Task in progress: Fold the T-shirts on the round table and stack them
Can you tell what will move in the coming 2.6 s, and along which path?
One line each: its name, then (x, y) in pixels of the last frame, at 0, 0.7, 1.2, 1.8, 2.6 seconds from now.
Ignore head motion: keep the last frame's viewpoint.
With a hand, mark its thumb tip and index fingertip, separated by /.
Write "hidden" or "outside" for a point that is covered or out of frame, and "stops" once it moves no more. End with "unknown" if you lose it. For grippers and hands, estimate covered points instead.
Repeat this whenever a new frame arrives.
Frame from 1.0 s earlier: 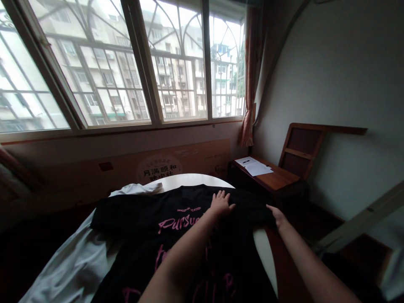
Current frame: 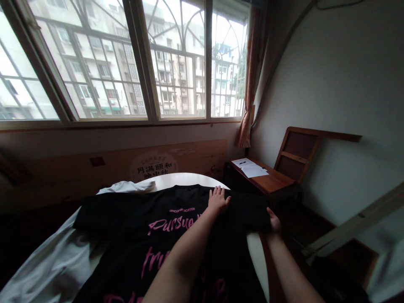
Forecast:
black T-shirt with pink lettering: hidden (183, 259) (182, 260) (181, 260) (173, 260)
left hand: (231, 198)/(224, 189) (207, 200)/(201, 191) (206, 216)/(203, 203) (200, 212)/(201, 201) (228, 189)/(227, 189)

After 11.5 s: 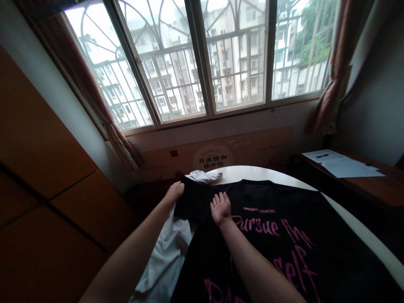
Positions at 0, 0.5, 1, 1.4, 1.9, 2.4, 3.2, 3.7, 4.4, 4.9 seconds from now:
black T-shirt with pink lettering: (268, 266) (268, 269) (266, 264) (268, 263) (267, 262) (266, 262) (266, 262) (263, 262) (255, 238) (255, 240)
left hand: (186, 184)/(187, 187) (213, 185)/(216, 188) (218, 197)/(216, 189) (222, 197)/(218, 188) (228, 214)/(223, 200) (228, 213)/(222, 199) (228, 189)/(224, 183) (219, 182)/(216, 182) (212, 167)/(210, 167) (215, 175)/(214, 172)
right hand: (224, 192)/(219, 190) (226, 192)/(215, 190) (239, 188)/(230, 182) (255, 178)/(260, 176) (250, 185)/(255, 182) (279, 152)/(278, 146) (294, 195)/(294, 189) (302, 186)/(306, 185) (290, 169)/(292, 168) (287, 174)/(289, 171)

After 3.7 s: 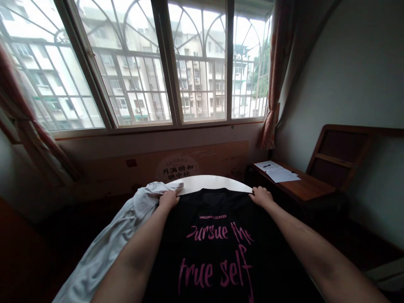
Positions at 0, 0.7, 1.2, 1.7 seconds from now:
black T-shirt with pink lettering: (215, 274) (209, 251) (211, 253) (213, 258)
left hand: (179, 196)/(176, 196) (173, 180)/(171, 180) (176, 189)/(175, 185) (188, 197)/(186, 190)
right hand: (250, 193)/(253, 192) (242, 179)/(244, 178) (240, 183)/(242, 181) (232, 195)/(232, 188)

